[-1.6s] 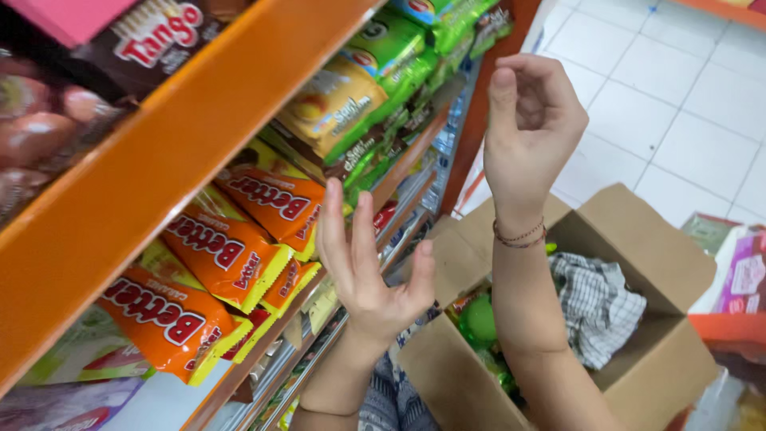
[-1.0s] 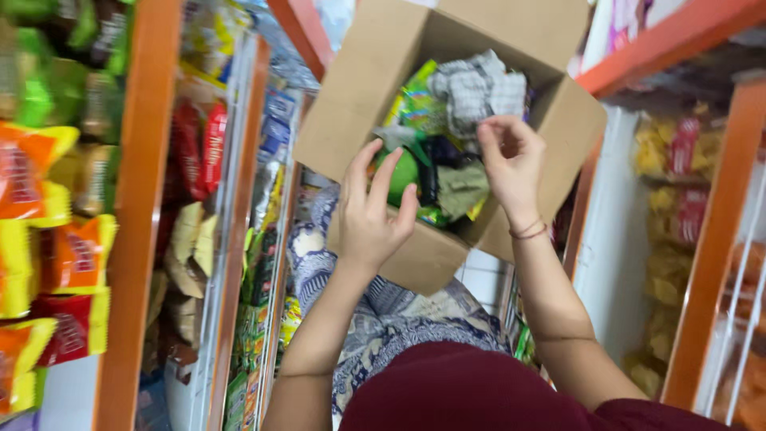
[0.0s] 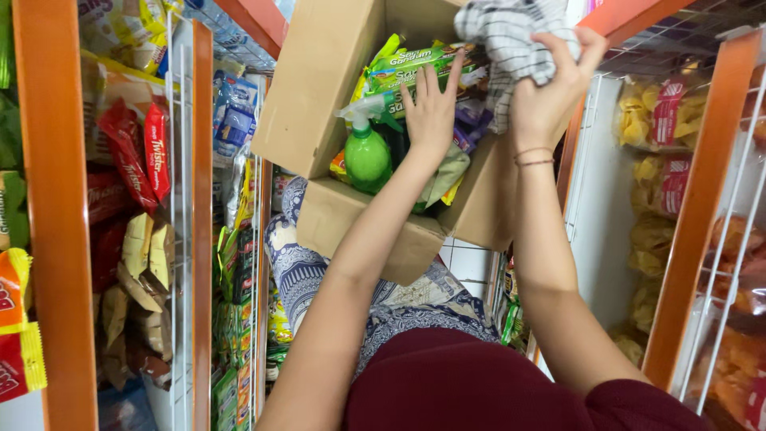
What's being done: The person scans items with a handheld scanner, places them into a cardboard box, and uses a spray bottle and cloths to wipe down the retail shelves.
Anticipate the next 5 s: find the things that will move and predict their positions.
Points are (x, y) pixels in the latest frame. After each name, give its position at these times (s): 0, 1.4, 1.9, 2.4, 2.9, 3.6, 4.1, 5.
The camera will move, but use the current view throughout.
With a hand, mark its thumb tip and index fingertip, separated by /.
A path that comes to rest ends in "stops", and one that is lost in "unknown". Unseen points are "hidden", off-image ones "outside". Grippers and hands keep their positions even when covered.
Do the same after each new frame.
white checkered cloth: (517, 42) (450, 257) stops
green Sari Gandum biscuit pack: (413, 79) (367, 178) (370, 128) outside outside outside outside outside
left hand: (440, 94)/(457, 54) (273, 235)/(187, 169) outside/(7, 394) outside outside outside outside (60, 395)/outside
right hand: (537, 82)/(537, 46) (434, 301)/(423, 216) (485, 308)/(450, 235) (224, 390)/(216, 227) outside/(38, 302) unknown

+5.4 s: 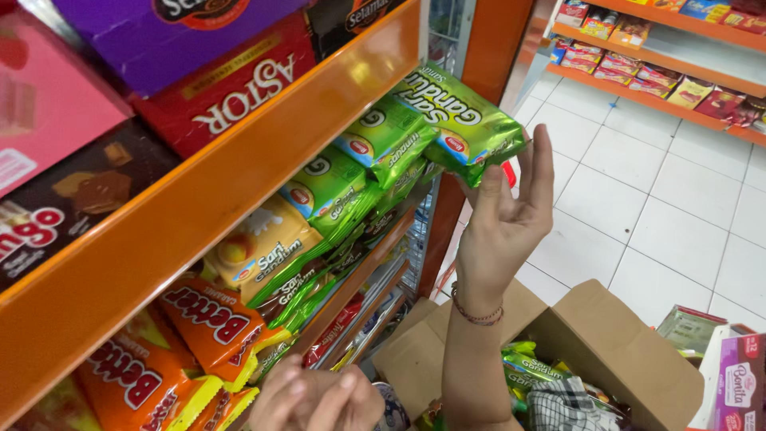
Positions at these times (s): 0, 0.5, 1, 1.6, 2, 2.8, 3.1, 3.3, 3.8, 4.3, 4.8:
white checkered cloth: (570, 407) (570, 407) (570, 407) (570, 407) (590, 325) (560, 359) (562, 354) (547, 301) (553, 284) stops
green Sari Gandum biscuit pack: (455, 117) (434, 119) (431, 115) hidden hidden hidden hidden hidden hidden hidden hidden
green Sari Gandum biscuit pack: (533, 369) (533, 369) (533, 369) (533, 369) (533, 369) (533, 369) (561, 298) (590, 308) (658, 319) (667, 342) (576, 375)
olive green cloth: outside outside outside outside outside outside outside outside outside (533, 347) (527, 344)
left hand: (355, 368)/(345, 372) (328, 296)/(273, 277) (343, 295)/(281, 278) (493, 366)/(490, 341) (539, 342)/(545, 312) (550, 366)/(552, 362) (551, 367)/(544, 362) (535, 311)/(537, 305) (569, 334)/(571, 317) (549, 346)/(548, 335) (562, 406)/(559, 364)
right hand: (491, 174)/(536, 140) (466, 156)/(491, 135) (449, 148)/(477, 123) (573, 319)/(590, 306) (581, 340)/(601, 320) (567, 313)/(567, 277) (546, 312)/(545, 297) (555, 327)/(562, 301) (613, 330)/(617, 307) (642, 331)/(610, 319) (546, 366)/(540, 332)

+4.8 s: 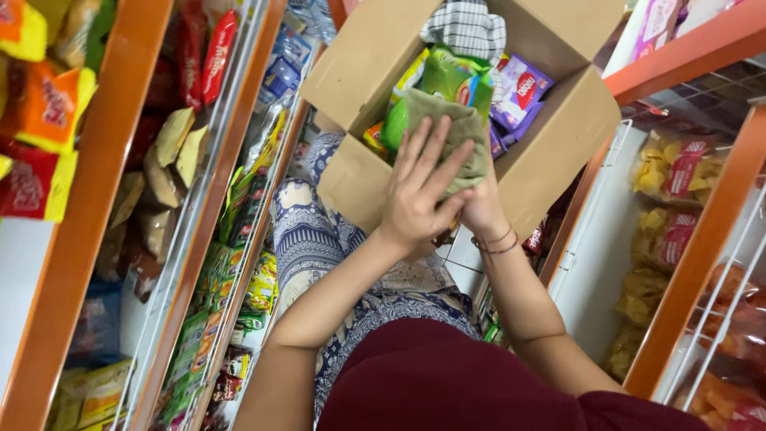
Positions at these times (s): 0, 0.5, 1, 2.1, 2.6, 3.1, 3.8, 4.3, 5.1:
white checkered cloth: (464, 29) (464, 29) (464, 29) (464, 29) (464, 29) (464, 29) (464, 29) (464, 29) (507, 46)
green Sari Gandum biscuit pack: (455, 102) (413, 152) (414, 155) (506, 135) (438, 201) (478, 120) (464, 186) (590, 137) (557, 136)
olive green cloth: (450, 141) (401, 215) (407, 226) (436, 245) (421, 113) (448, 219) (440, 145) (449, 231) (479, 147)
left hand: (472, 187)/(468, 137) (440, 234)/(447, 187) (432, 256)/(443, 217) (422, 274)/(443, 249) (431, 135)/(413, 89) (453, 263)/(458, 228) (448, 185)/(446, 140) (432, 254)/(447, 225) (469, 60)/(501, 15)
right hand: (463, 154)/(461, 119) (452, 182)/(430, 153) (475, 139)/(432, 125) (517, 134)/(514, 108) (440, 178)/(429, 151) (503, 146)/(470, 123) (455, 200)/(446, 164) (605, 164)/(563, 121) (536, 170)/(509, 148)

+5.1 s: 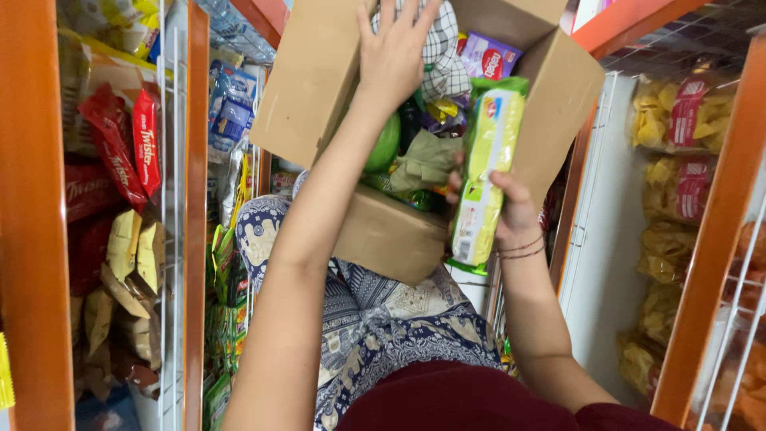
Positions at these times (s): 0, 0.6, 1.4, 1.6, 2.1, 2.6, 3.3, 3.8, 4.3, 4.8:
white checkered cloth: (433, 46) (434, 76) (266, 215) (312, 227) (320, 272) (327, 290) (373, 231) (364, 79) (445, 100) (445, 100)
green Sari Gandum biscuit pack: (485, 174) (467, 166) (405, 179) (412, 262) (448, 151) (407, 101) (367, 133) (437, 199) (490, 163) (495, 163)
left hand: (410, 53)/outside (410, 117)/(398, 83) (393, 229)/(352, 147) (419, 233)/(419, 170) (357, 260)/(369, 216) (413, 274)/(401, 230) (429, 268)/(420, 217) (377, 55)/(374, 51) (417, 125)/(416, 129) (418, 122)/(414, 130)
right hand: (495, 175)/(466, 150) (487, 149)/(460, 139) (412, 176)/(393, 158) (396, 231)/(388, 180) (517, 159)/(442, 107) (442, 151)/(425, 107) (408, 198)/(389, 169) (460, 198)/(452, 165) (515, 167)/(505, 136) (518, 165)/(509, 136)

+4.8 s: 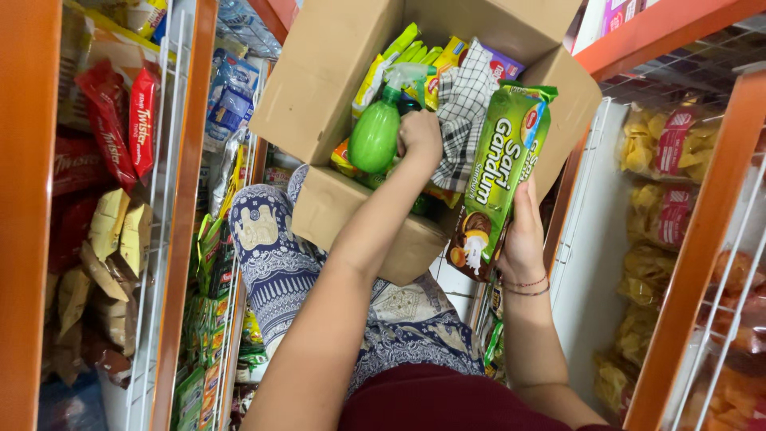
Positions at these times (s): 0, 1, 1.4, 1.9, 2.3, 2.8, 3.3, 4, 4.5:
green Sari Gandum biscuit pack: (500, 177) (484, 198) (453, 203) (452, 189) (462, 192) (456, 196) (448, 215) (317, 272) (101, 322)
black handheld barcode scanner: (410, 108) (392, 98) (347, 144) (406, 280) (412, 294) (404, 143) (391, 184) (357, 287) (357, 287)
left hand: (421, 126)/(416, 134) (408, 149)/(396, 110) (369, 190)/(343, 128) (388, 305)/(405, 269) (392, 320)/(403, 290) (397, 177)/(381, 131) (428, 165)/(427, 138) (298, 249)/(290, 214) outside
right hand: (524, 182)/(516, 151) (519, 191)/(468, 175) (469, 198)/(445, 166) (460, 196)/(439, 150) (470, 194)/(448, 145) (463, 207)/(471, 148) (440, 225)/(473, 165) (403, 312)/(411, 241) (336, 387)/(349, 274)

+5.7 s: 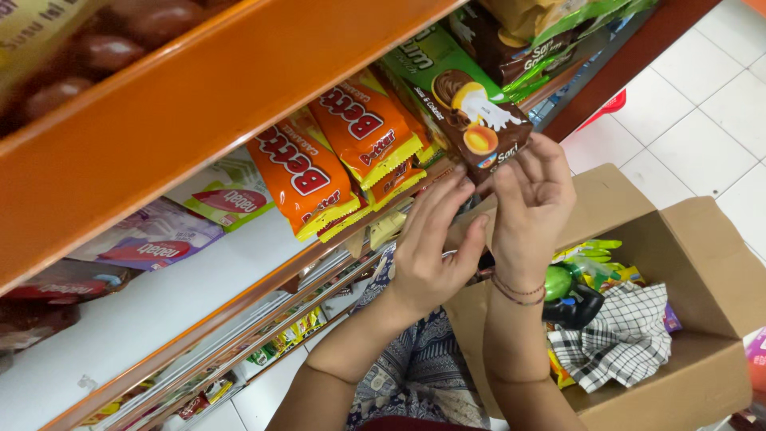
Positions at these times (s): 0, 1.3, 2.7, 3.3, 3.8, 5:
white checkered cloth: (616, 335) (616, 335) (695, 226) (757, 208) stops
green Sari Gandum biscuit pack: (449, 90) (420, 59) hidden hidden hidden hidden
black handheld barcode scanner: (577, 306) (577, 306) (574, 211) (578, 209) (574, 210) (577, 279)
orange Better biscuit pack: (559, 369) (559, 369) (559, 369) (686, 230) (758, 217) outside
left hand: (482, 216)/(462, 182) (504, 224)/(512, 176) (563, 244)/(567, 202) (559, 245)/(568, 200) (572, 233)/(562, 208) (576, 301)/(579, 273)
right hand: (501, 165)/(523, 136) (512, 180)/(544, 176) (660, 248)/(667, 243) (571, 294)/(596, 266) (683, 275)/(700, 241) (661, 267)/(622, 248)

